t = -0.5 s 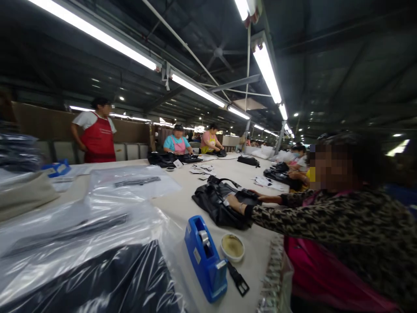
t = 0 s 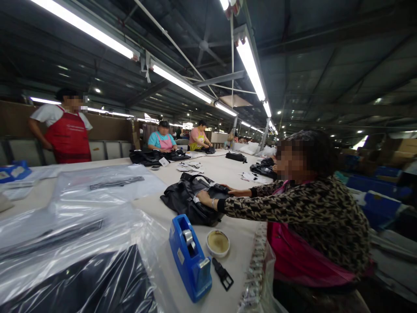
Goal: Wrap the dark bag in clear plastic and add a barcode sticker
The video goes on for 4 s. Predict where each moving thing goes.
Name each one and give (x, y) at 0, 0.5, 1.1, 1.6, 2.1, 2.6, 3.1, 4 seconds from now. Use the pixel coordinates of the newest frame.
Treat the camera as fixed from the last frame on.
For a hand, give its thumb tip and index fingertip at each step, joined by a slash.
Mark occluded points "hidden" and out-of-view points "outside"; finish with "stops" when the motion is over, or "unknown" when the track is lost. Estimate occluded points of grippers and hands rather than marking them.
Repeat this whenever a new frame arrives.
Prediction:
dark bag in clear plastic: (88, 285) outside outside outside outside outside outside outside

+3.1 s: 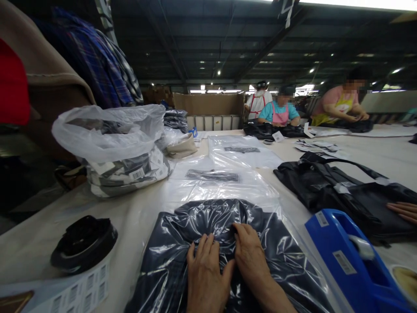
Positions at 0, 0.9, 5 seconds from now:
sheet of barcode stickers: (77, 294) (77, 294) outside
left hand: (223, 260)/(220, 243) (222, 264)/(227, 253) outside
right hand: (240, 235)/(231, 225) (229, 237)/(222, 223) (218, 249)/(214, 233)

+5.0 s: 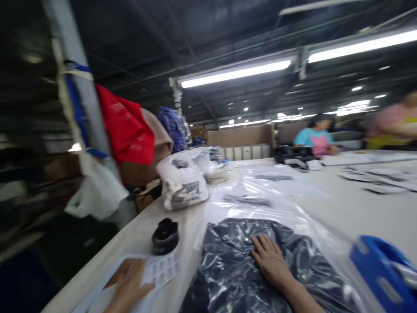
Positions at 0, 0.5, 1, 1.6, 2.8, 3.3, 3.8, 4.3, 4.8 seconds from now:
dark bag in clear plastic: (261, 268) (266, 263) (265, 264) (266, 268) (266, 268) (266, 268) (266, 268) (266, 268) (275, 273)
sheet of barcode stickers: (149, 278) hidden hidden (259, 258) (265, 269) (162, 250) (165, 269) (159, 266) (159, 266)
small white barcode sticker: hidden hidden hidden hidden (285, 227) (283, 227) (269, 238) (260, 248) (251, 217)
right hand: (255, 256)/(251, 244) (252, 250)/(252, 235) (270, 234)/(261, 236) (262, 240)/(260, 233) (288, 224)/(278, 228) (285, 225)/(272, 231) (267, 238)/(265, 239) (259, 251)/(257, 244) (248, 283)/(245, 282)

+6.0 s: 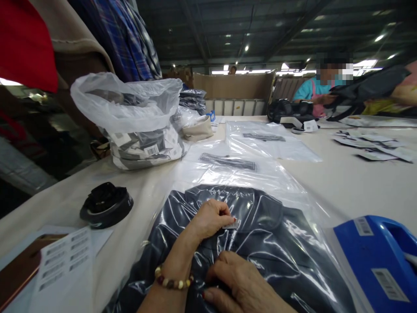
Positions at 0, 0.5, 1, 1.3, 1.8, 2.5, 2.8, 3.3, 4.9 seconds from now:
dark bag in clear plastic: (235, 252) (234, 257) (234, 257) (237, 250) (229, 252) (230, 253) (230, 253) (230, 253) (229, 262)
small white barcode sticker: (231, 223) (235, 228) (235, 230) (241, 230) (236, 229) (232, 227) stops
left hand: (235, 221)/(229, 224) (236, 225)/(232, 227) (236, 229)/(230, 229) (233, 227)/(230, 231) (233, 227)/(231, 227) (232, 225)/(230, 225) (230, 225)/(227, 223) (224, 224)/(219, 210) (219, 234)/(220, 220)
right hand: (210, 299)/(208, 292) (208, 294)/(207, 289) (207, 294)/(209, 293) (230, 247)/(224, 252) (245, 234)/(237, 228) (243, 238)/(232, 236) (245, 241)/(232, 239) (245, 243)/(231, 242) (237, 242)/(229, 232)

